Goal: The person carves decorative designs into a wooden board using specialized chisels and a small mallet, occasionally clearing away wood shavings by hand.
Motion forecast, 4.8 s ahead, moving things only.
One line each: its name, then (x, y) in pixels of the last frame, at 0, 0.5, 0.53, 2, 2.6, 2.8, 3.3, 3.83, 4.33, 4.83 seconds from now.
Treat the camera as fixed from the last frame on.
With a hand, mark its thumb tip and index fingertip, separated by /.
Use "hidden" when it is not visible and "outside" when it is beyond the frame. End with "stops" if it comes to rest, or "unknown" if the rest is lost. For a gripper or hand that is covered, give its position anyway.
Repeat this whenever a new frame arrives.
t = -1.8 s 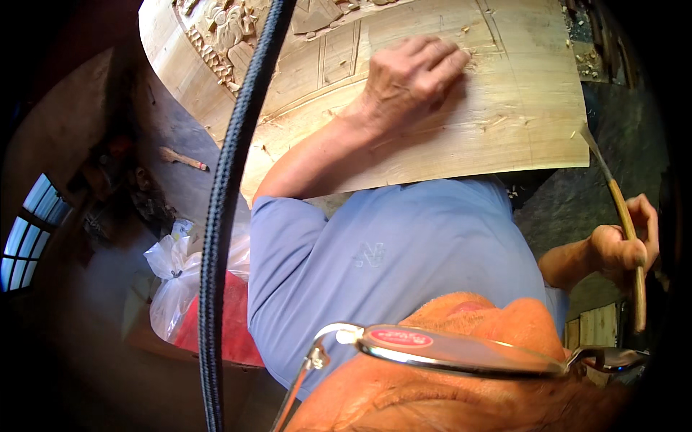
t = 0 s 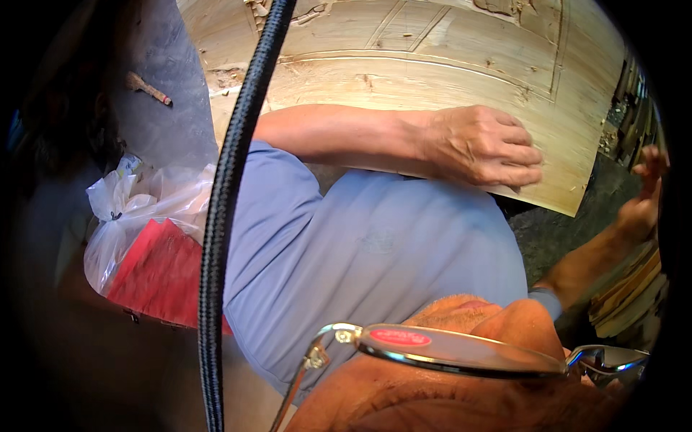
wide flat chisel with dark wooden handle: hidden (515, 170) (517, 170) (560, 158) (557, 160) (557, 162) (558, 163) (559, 157) stops
left hand: (519, 187)/(538, 174) (515, 205)/(515, 169) (517, 205)/(515, 168) (560, 202)/(556, 169) (565, 202)/(548, 166) (564, 207)/(550, 171) (571, 205)/(552, 167) (574, 198)/(553, 162) (574, 189)/(548, 151) (570, 194)/(552, 157)

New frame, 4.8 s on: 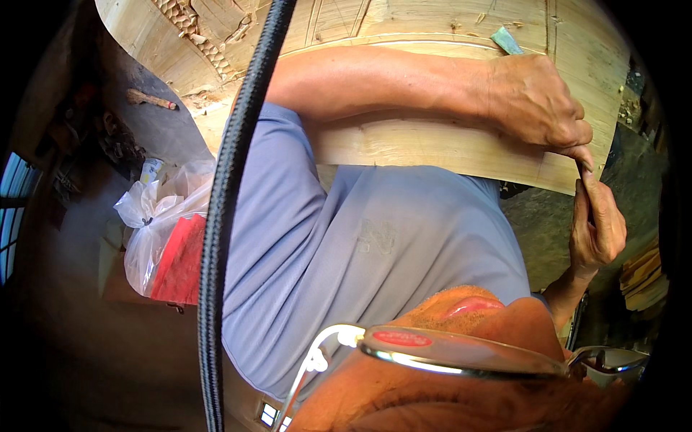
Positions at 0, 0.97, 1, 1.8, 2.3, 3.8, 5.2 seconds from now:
wide flat chisel with dark wooden handle: (564, 122) (568, 122) (569, 122) (572, 127) (559, 125) (443, 143) (446, 129)
left hand: (579, 170)/(556, 125) (589, 169)/(559, 122) (590, 168)/(560, 121) (588, 171)/(565, 126) (577, 172)/(549, 126) (339, 215)/(411, 104) (342, 256)/(379, 90)
right hand: (581, 180)/(589, 165) (589, 176)/(596, 161) (589, 177)/(597, 162) (589, 181)/(596, 167) (568, 182)/(576, 166) (396, 157)/(418, 164) (388, 130)/(419, 148)

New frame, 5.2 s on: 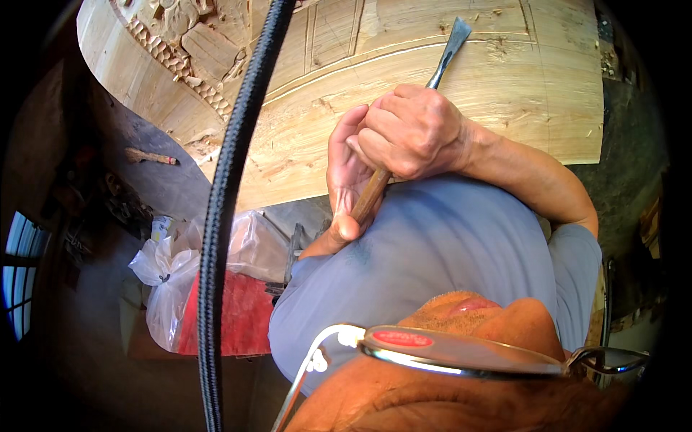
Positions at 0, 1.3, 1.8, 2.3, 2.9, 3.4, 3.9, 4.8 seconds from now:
wide flat chisel with dark wooden handle: (415, 117) (415, 101) (417, 97) (415, 106) (413, 98) (414, 96) (427, 81) (420, 87)
left hand: (343, 247)/(351, 103) (361, 204)/(351, 91) (366, 190)/(357, 84) (338, 230)/(345, 90) (373, 201)/(350, 87) (373, 189)/(352, 82) (387, 158)/(365, 61) (375, 170)/(356, 75)
right hand: (366, 135)/(397, 142) (377, 133)/(395, 128) (376, 124)/(396, 122) (377, 122)/(400, 125) (375, 129)/(395, 122) (373, 116)/(395, 117) (382, 93)/(401, 96) (369, 96)/(402, 109)

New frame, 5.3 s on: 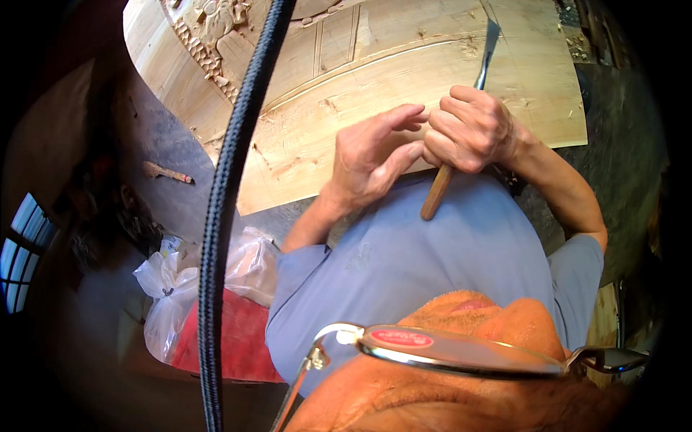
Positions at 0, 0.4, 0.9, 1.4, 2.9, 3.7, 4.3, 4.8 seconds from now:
wide flat chisel with dark wooden handle: (469, 121) (445, 116) (436, 121) (440, 121) (445, 136) stops
left hand: (413, 145)/(419, 105) (434, 81)/(456, 57) (430, 85)/(445, 68) (435, 88)/(448, 68) (438, 108)/(455, 88) (435, 111)/(448, 88) (436, 104)/(448, 85) (437, 111)/(451, 89)
right hand: (421, 132)/(456, 134) (415, 147)/(445, 134) (410, 154)/(438, 141) (416, 158)/(442, 145) (416, 174)/(439, 163) (411, 174)/(437, 163) (415, 175)/(443, 162) (411, 174)/(437, 164)

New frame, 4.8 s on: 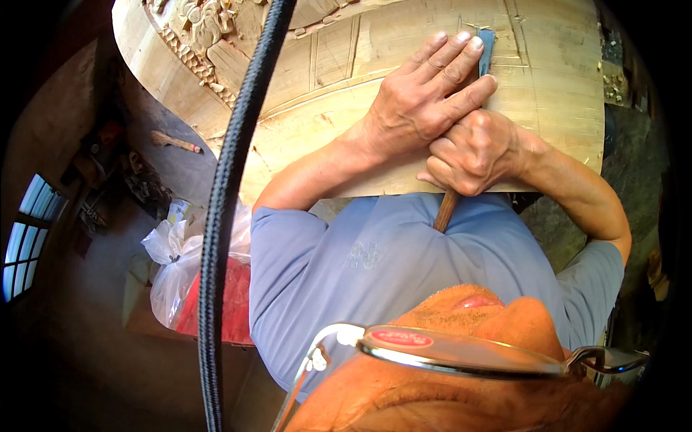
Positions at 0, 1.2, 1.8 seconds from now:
wide flat chisel with dark wooden handle: (471, 130) (468, 131) (486, 133)
left hand: (469, 102)/(487, 82) (462, 103)/(488, 86) (467, 84)/(469, 74)
right hand: (434, 164)/(463, 157) (435, 162)/(459, 156) (477, 167)/(487, 154)

